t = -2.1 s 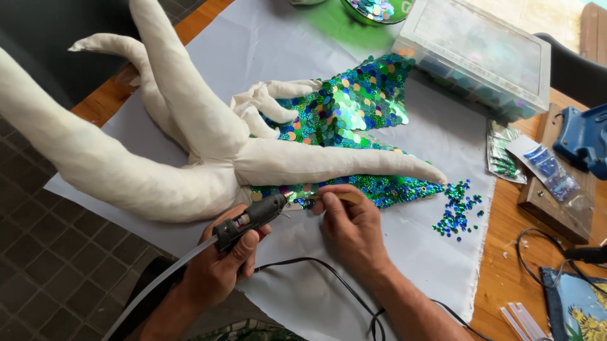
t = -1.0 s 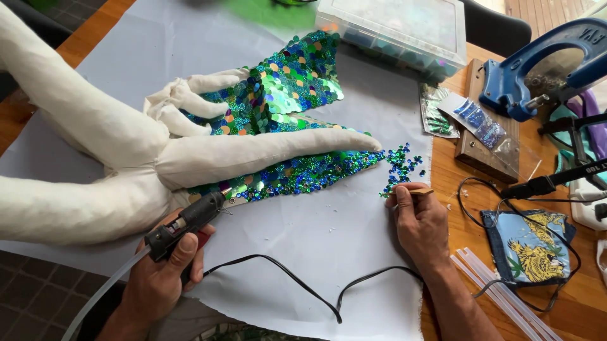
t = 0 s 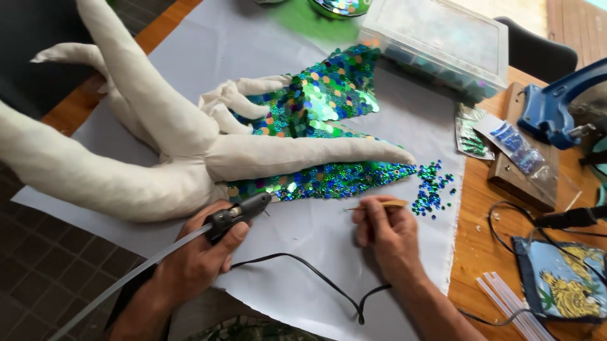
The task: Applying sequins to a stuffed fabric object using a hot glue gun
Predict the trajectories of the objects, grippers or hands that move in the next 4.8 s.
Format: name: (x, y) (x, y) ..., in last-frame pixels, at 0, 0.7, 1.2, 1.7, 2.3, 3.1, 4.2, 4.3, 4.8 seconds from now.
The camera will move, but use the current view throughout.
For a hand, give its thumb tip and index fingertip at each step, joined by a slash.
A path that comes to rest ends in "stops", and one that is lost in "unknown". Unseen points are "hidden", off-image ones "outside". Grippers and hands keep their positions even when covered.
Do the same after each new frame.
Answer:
black hot glue gun: (235, 216) (243, 212) (252, 211) (245, 212) (230, 213) (227, 214) stops
wooden-handled sequin pick tool: (387, 204) (323, 189) (324, 189) (319, 190) (303, 194) (440, 209) (455, 214) (458, 214) (465, 213)
left hand: (245, 225)/(242, 228) (254, 219)/(245, 214) (265, 216)/(247, 235) (255, 219)/(248, 220) (238, 222)/(239, 231) (232, 220)/(245, 227) (231, 220)/(233, 249) (232, 219)/(216, 266) (231, 220)/(216, 267)
right hand: (368, 202)/(363, 205) (310, 188)/(304, 193) (310, 189)/(304, 192) (304, 190)/(297, 194) (288, 194)/(281, 192) (426, 202)/(418, 204) (439, 208)/(434, 214) (440, 209)/(436, 213) (448, 205)/(440, 212)

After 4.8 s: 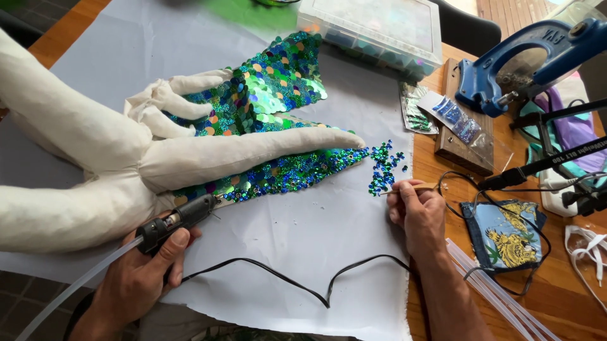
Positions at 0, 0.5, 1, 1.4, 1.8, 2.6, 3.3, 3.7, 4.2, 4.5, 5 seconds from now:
black hot glue gun: (175, 223) (194, 221) (207, 215) (208, 215) (198, 216) (178, 223) (175, 223) (173, 223) (172, 223) (174, 223) (190, 222)
wooden-handled sequin pick tool: (416, 188) (335, 187) (296, 178) (295, 177) (282, 179) (253, 190) (384, 189) (415, 189) (409, 186) (418, 185) (366, 187)
left hand: (183, 230)/(173, 282) (203, 229)/(198, 231) (219, 223)/(205, 230) (221, 221)/(200, 243) (209, 224)/(197, 228) (182, 233)/(197, 236) (181, 231)/(199, 233) (179, 231)/(198, 238) (179, 231)/(198, 240) (180, 230)/(199, 238) (198, 233)/(191, 217)
right hand: (401, 182)/(394, 190) (317, 187)/(312, 193) (279, 178)/(276, 191) (278, 176)/(276, 188) (264, 182)/(261, 189) (240, 194)/(237, 198) (371, 186)/(364, 188) (401, 183)/(394, 188) (393, 184)/(390, 185) (402, 177)/(394, 184) (351, 184)/(344, 189)

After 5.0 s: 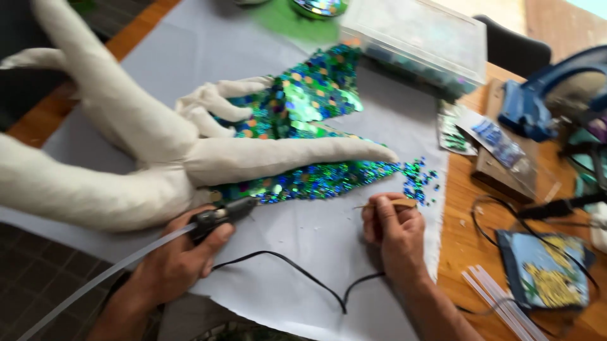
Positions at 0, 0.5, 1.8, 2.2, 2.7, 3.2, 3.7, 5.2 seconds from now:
black hot glue gun: (220, 219) (226, 216) (229, 213) (232, 212) (206, 216) stops
wooden-handled sequin pick tool: (396, 203) (314, 187) (315, 188) (314, 188) (289, 192) (281, 194) (304, 196) (428, 203)
left hand: (227, 229)/(221, 214) (233, 224)/(223, 213) (239, 222)/(223, 227) (244, 220)/(232, 233) (212, 226)/(226, 229) (207, 230)/(225, 227) (206, 228)/(224, 222) (209, 226)/(222, 234)
right hand: (379, 198)/(372, 203) (298, 184)/(292, 195) (299, 185)/(294, 195) (298, 185)/(293, 194) (273, 195)/(270, 198) (267, 197)/(264, 198) (285, 196)/(278, 197) (415, 200)/(414, 200)

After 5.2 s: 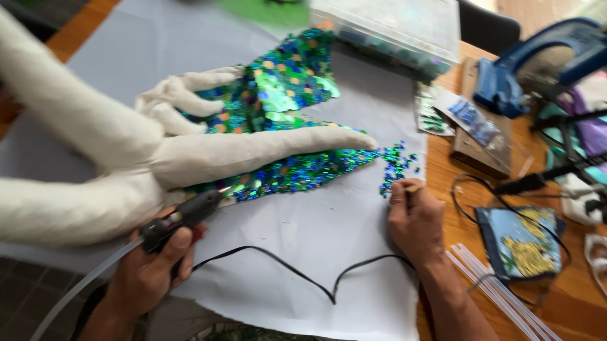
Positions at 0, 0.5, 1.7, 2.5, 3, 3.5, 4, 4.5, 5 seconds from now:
black hot glue gun: (180, 220) (187, 218) (189, 217) (199, 210) (200, 207) (201, 207) (205, 206) (199, 203) (201, 200)
wooden-handled sequin pick tool: (410, 189) (429, 187) (285, 178) stops
left hand: (186, 230)/(202, 236) (193, 226)/(210, 233) (196, 222)/(199, 215) (208, 216)/(197, 223) (209, 207)/(184, 244) (215, 203)/(192, 240) (218, 203)/(192, 239) (214, 197)/(189, 234) (211, 192)/(187, 231)
right hand: (397, 186)/(396, 186) (412, 180)/(405, 187) (269, 177)/(266, 187) (270, 177)/(266, 189) (271, 175)/(262, 184) stops

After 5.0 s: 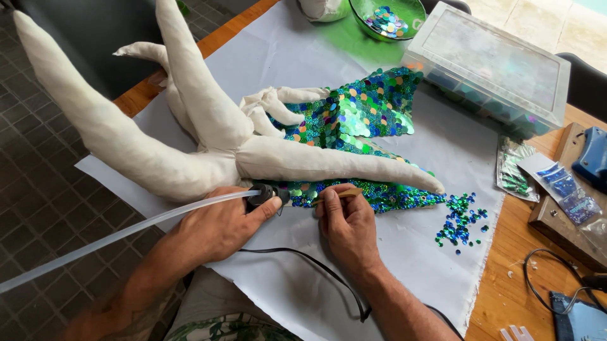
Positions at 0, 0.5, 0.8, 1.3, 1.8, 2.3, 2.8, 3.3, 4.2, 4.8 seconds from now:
black hot glue gun: (267, 196) (265, 202) (251, 205) (247, 205) (252, 207) (286, 235) (293, 238) (285, 236) (262, 205) (262, 207)
wooden-handled sequin pick tool: (342, 194) (338, 194) (319, 195) (312, 198) (333, 199) (197, 282) (215, 275) (219, 272) (365, 210) (330, 210)
left hand: (277, 192)/(248, 219) (276, 203)/(248, 225) (256, 211)/(240, 226) (251, 213)/(245, 221) (252, 222)/(248, 208) (281, 250)/(286, 218) (273, 261)/(295, 239) (268, 243)/(285, 234) (265, 218)/(251, 218) (266, 218)/(259, 209)
right hand: (331, 189)/(321, 195) (326, 192)/(318, 194) (305, 195)/(299, 198) (298, 198)/(295, 195) (320, 197)/(311, 195) (199, 292)/(193, 277) (215, 279)/(210, 263) (213, 284)/(209, 264) (353, 203)/(338, 197) (316, 210)/(311, 204)

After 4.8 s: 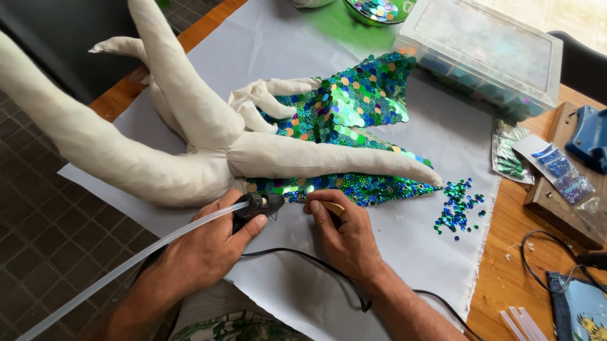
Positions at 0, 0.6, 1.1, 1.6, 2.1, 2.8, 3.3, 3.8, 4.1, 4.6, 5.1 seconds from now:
black hot glue gun: (258, 206) (251, 212) (243, 209) (242, 209) (242, 208) (244, 208) (242, 208) (243, 207) (242, 208) (239, 209) (234, 210)
wooden-handled sequin pick tool: (328, 205) (428, 217) (480, 235) (476, 233) (482, 232) (318, 194) (310, 195) (310, 197) (311, 200) (457, 221) (483, 232)
left hand: (263, 217)/(255, 208) (253, 227)/(254, 221) (241, 223)/(249, 214) (240, 225)/(245, 212) (240, 224)/(246, 212) (242, 223)/(247, 214) (241, 222)/(246, 213) (241, 222)/(247, 213) (241, 221)/(247, 213) (235, 226)/(240, 208) (232, 225)/(240, 209)
right hand: (313, 205)/(308, 199) (414, 212)/(402, 221) (464, 227)/(457, 229) (459, 225)/(454, 228) (462, 222)/(452, 229) (304, 195)/(301, 199) (299, 196)/(296, 200) (298, 197)/(295, 199) (297, 200)/(294, 202) (442, 212)/(433, 219) (464, 223)/(457, 225)

